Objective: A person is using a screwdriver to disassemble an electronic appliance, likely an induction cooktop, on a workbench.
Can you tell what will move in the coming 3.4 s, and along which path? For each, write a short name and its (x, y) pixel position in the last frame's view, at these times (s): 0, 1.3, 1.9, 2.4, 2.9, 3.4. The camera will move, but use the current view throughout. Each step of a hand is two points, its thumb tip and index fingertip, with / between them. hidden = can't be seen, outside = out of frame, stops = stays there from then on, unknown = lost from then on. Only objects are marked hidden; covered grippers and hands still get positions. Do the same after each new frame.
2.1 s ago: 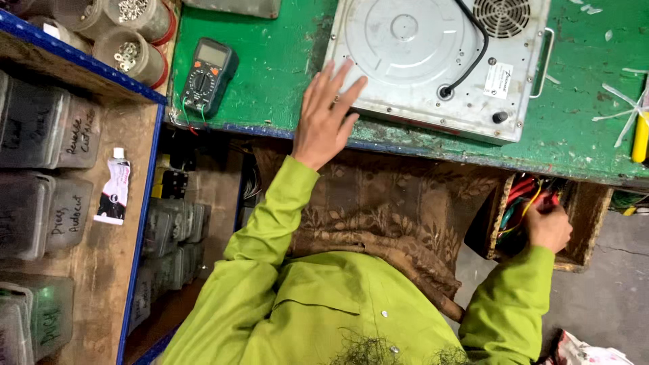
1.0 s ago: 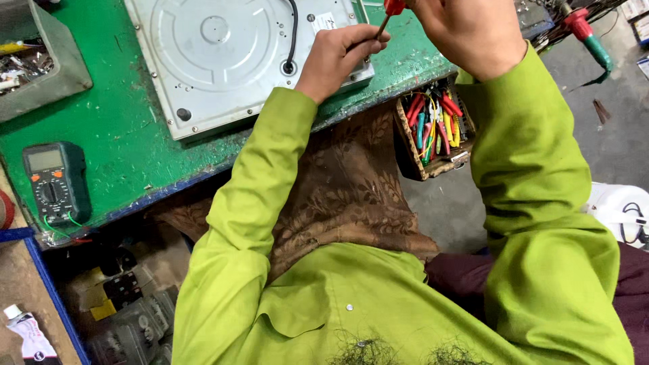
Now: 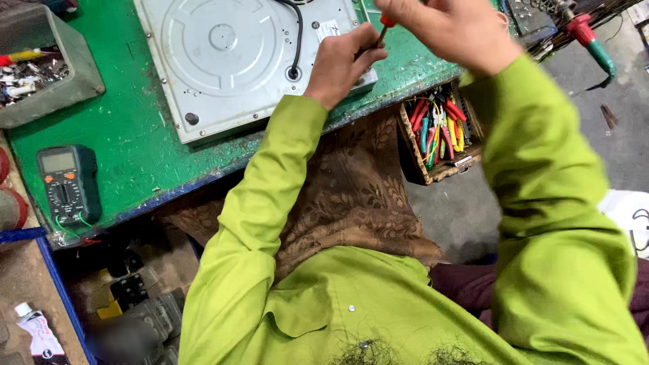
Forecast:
red-handled screwdriver: (387, 20) (210, 87) outside outside outside outside
left hand: (388, 52)/(371, 49) (147, 94)/(95, 78) outside outside outside outside
right hand: outside/(387, 19) (207, 104)/(188, 82) outside outside outside outside

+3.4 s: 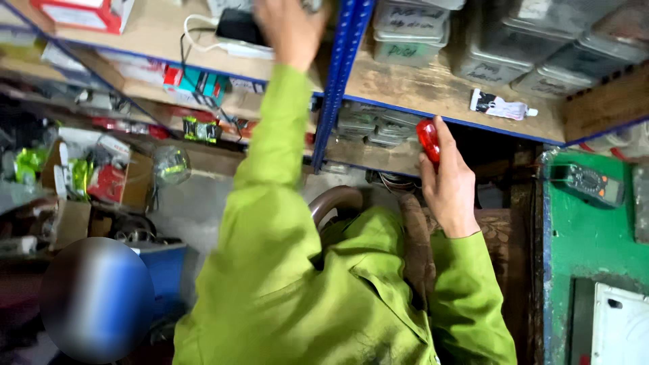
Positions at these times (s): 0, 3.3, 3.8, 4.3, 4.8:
red-handled screwdriver: (429, 142) hidden hidden outside outside
left hand: (326, 7)/outside outside outside outside outside

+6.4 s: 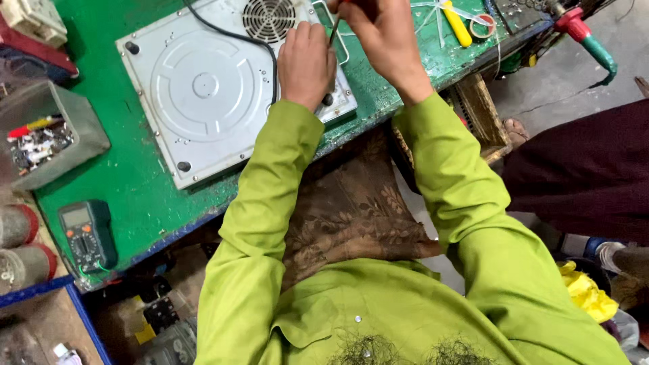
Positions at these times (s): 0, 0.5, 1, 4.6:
red-handled screwdriver: (341, 12) (382, 18) (357, 20) (353, 6)
left hand: (328, 49)/(320, 42) (324, 48)/(324, 47) (313, 47)/(328, 50) (311, 40)/(323, 38)
right hand: (340, 5)/(336, 1) (379, 12)/(383, 7) outside/(348, 9) outside

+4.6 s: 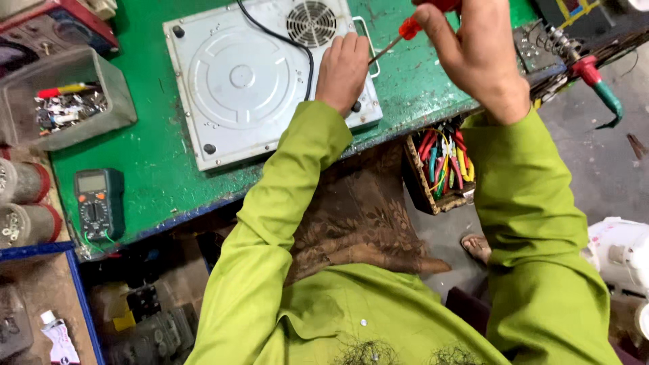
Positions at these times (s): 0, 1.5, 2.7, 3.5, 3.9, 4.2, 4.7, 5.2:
red-handled screwdriver: (410, 28) (396, 33) (380, 50) (435, 35) (500, 86) (451, 64) (401, 52) (401, 52)
left hand: (349, 57)/(361, 57) (356, 62)/(362, 65) (373, 67)/(364, 53) (355, 61)/(363, 51) (384, 46)/(367, 42) (409, 50)/(398, 35) (361, 107)/(365, 90) (353, 144)/(356, 135)
right hand: (419, 5)/(425, 2) (400, 11)/(407, 6) (390, 46)/(384, 37) (455, 35)/(456, 35) (510, 89)/(526, 79) (462, 86)/(473, 58) (472, 178)/(471, 175) (436, 176)/(439, 180)

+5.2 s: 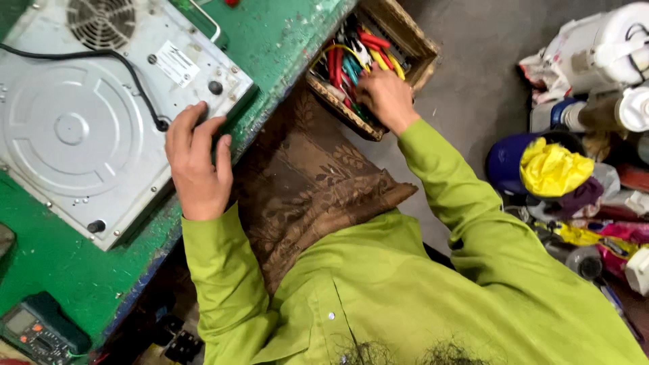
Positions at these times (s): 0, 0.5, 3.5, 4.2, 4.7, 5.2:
red-handled screwdriver: hidden hidden (163, 30) (165, 44) (183, 33) (184, 44)
left hand: (222, 133)/(220, 121) (220, 130)/(218, 119) (230, 45)/(219, 7) (215, 53)/(225, 57) (218, 50)/(227, 55) (219, 46)/(226, 52)
right hand: (356, 94)/(360, 97) (350, 96)/(357, 72) outside outside/(163, 24) (234, 48)/(152, 21) unknown

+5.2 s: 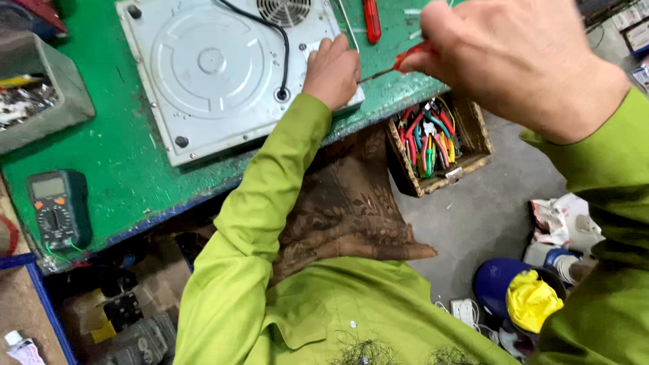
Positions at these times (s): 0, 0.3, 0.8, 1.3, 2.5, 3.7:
left hand: (352, 71)/(353, 78) (353, 71)/(353, 77) (353, 69)/(353, 73) (350, 71)/(352, 70) (348, 71)/(352, 71) (346, 53)/(361, 53)

